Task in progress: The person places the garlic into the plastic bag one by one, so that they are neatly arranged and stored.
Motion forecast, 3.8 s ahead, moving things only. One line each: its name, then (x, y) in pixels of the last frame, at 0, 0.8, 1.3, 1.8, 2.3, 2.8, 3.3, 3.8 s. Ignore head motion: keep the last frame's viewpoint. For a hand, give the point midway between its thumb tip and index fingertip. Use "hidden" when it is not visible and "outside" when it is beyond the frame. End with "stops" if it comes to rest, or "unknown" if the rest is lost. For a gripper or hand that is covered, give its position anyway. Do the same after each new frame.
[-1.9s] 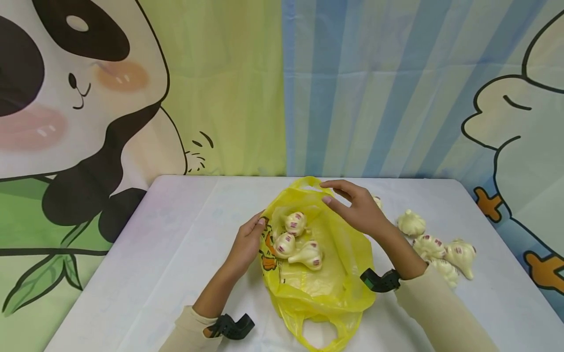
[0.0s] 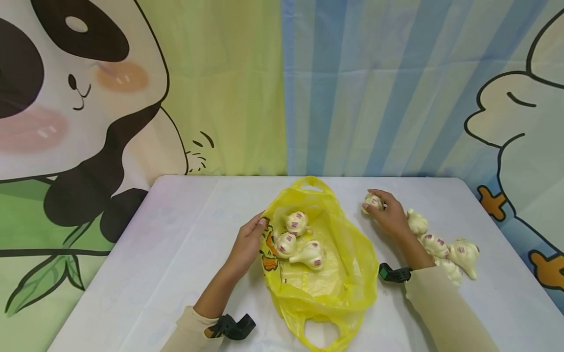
white garlic bulb: (373, 204) (373, 206) (374, 205) (372, 202) (371, 196) (363, 187) (350, 185) (340, 187)
right hand: (367, 197) (367, 200) (370, 198) (367, 194) (366, 188) (359, 180) (345, 180) (333, 182)

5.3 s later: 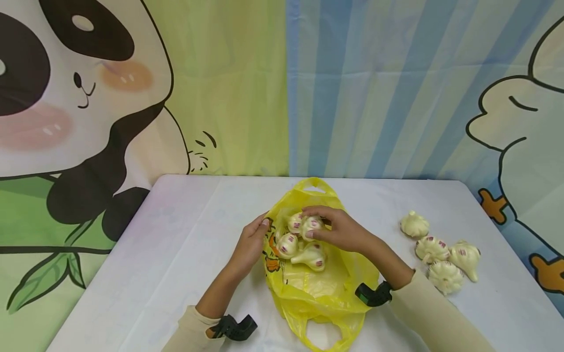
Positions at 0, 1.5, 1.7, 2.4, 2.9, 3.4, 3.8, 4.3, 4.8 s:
white garlic bulb: (313, 228) (326, 238) stops
right hand: (303, 227) (327, 228) (336, 225) (380, 225) (400, 245) (425, 255) (440, 259) (434, 266) (431, 271)

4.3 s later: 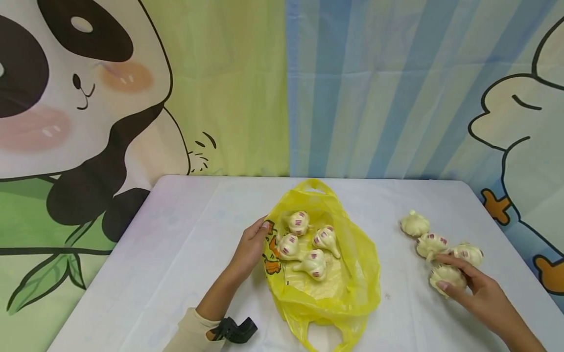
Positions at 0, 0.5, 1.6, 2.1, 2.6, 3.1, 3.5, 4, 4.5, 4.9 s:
white garlic bulb: (447, 279) (446, 278) (444, 269) (438, 259) (430, 253) (428, 243) (419, 237) (397, 222) (362, 210) (334, 218)
right hand: (436, 267) (432, 273) (435, 262) (429, 257) (420, 251) (418, 241) (408, 235) (387, 220) (351, 210) (323, 218)

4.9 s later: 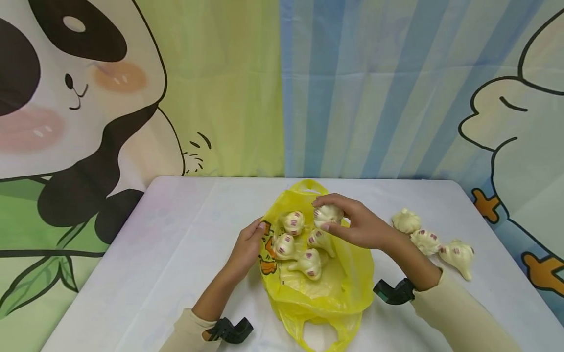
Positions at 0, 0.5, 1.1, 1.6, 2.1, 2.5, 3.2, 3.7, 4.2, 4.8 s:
white garlic bulb: (328, 216) (312, 228) (302, 233) (302, 235) (302, 243) stops
right hand: (317, 217) (301, 231) (301, 234) (303, 235) (300, 241) (303, 240) (328, 216) (360, 197) (398, 188) (413, 195)

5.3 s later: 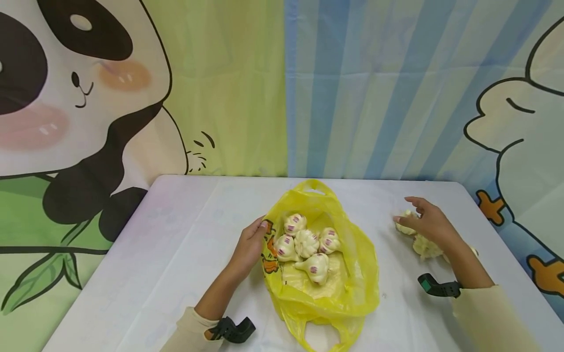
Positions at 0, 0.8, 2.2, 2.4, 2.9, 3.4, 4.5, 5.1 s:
white garlic bulb: (406, 223) (394, 222) (381, 200) (376, 199) (361, 197) (348, 196) (308, 213) (311, 216)
right hand: (399, 208) (392, 212) (382, 191) (378, 189) (363, 189) (349, 188) (307, 208) (306, 211)

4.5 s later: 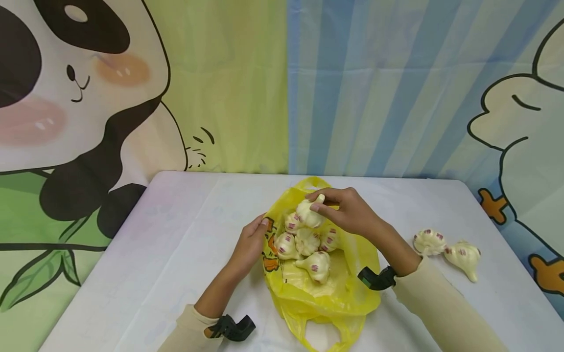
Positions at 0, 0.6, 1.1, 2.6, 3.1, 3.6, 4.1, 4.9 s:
white garlic bulb: (310, 212) (312, 214) (313, 220) (317, 220) stops
right hand: (309, 206) (307, 209) (307, 217) (311, 207) (336, 205) (373, 204) (415, 204) (433, 213)

